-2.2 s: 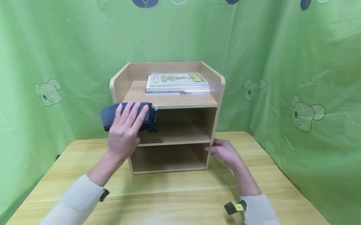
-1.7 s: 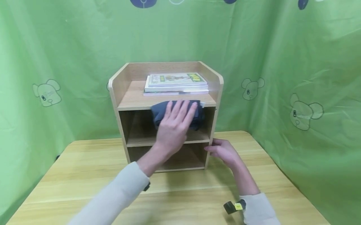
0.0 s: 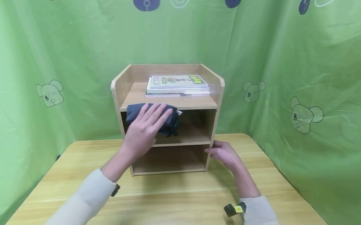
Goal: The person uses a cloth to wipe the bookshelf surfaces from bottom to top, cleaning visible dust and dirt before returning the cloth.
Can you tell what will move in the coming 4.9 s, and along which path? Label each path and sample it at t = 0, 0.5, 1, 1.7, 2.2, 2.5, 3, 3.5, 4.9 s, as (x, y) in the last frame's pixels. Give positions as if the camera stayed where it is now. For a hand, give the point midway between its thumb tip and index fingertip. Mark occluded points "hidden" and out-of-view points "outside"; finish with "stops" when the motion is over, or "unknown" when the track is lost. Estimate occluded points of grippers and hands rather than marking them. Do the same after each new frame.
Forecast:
dark blue folded cloth: (152, 119) (137, 119) (130, 119) (154, 151) (180, 185) stops
left hand: (169, 117) (155, 117) (146, 119) (169, 150) (194, 181) (194, 186) (194, 175) (149, 126) (140, 145)

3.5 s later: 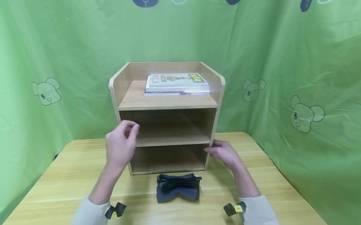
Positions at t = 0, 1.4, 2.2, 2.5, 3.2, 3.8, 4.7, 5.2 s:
dark blue folded cloth: (178, 188) (178, 188) (178, 188) (178, 188) (177, 186) (176, 182) (225, 78) (220, 84)
left hand: (148, 125) (139, 144) stops
right hand: (215, 145) (215, 144) (215, 158) (198, 160) (182, 185) (185, 178) (232, 77) (226, 85)

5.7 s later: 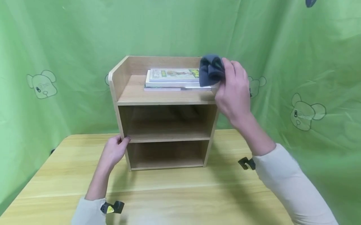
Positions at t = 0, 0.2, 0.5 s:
dark blue folded cloth: (221, 72) (218, 66) (211, 62)
right hand: (231, 71) (228, 63) (220, 65)

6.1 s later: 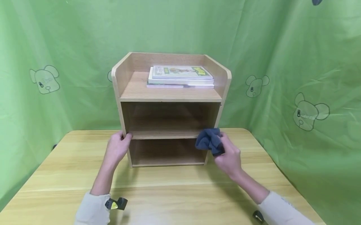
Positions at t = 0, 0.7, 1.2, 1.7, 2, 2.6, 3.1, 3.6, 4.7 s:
dark blue folded cloth: (213, 141) (210, 164) (207, 168) (198, 169) (189, 170) (197, 171) (204, 164) (219, 120) (240, 78)
right hand: (225, 142) (222, 164) (218, 167) (208, 170) (199, 170) (208, 170) (216, 161) (231, 116) (247, 75)

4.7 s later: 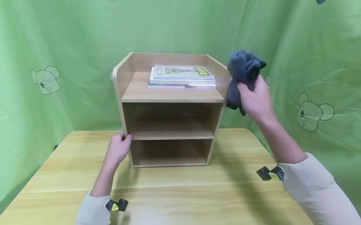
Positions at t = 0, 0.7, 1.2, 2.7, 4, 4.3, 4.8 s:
dark blue folded cloth: (243, 77) (228, 119) (219, 147) (219, 157) (240, 84) (234, 102) (224, 133)
right hand: (249, 74) (234, 114) (225, 141) (226, 150) (247, 77) (239, 97) (230, 127)

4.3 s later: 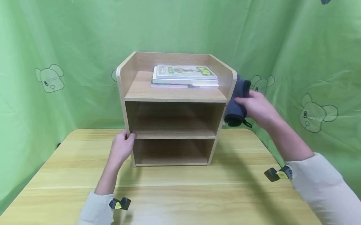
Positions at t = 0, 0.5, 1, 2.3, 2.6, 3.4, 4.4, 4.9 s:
dark blue folded cloth: (237, 102) (226, 133) (219, 158) (210, 180) (190, 175) (172, 177) stops
right hand: (242, 97) (232, 127) (225, 152) (217, 173) (198, 171) (178, 176) (219, 116) (226, 123)

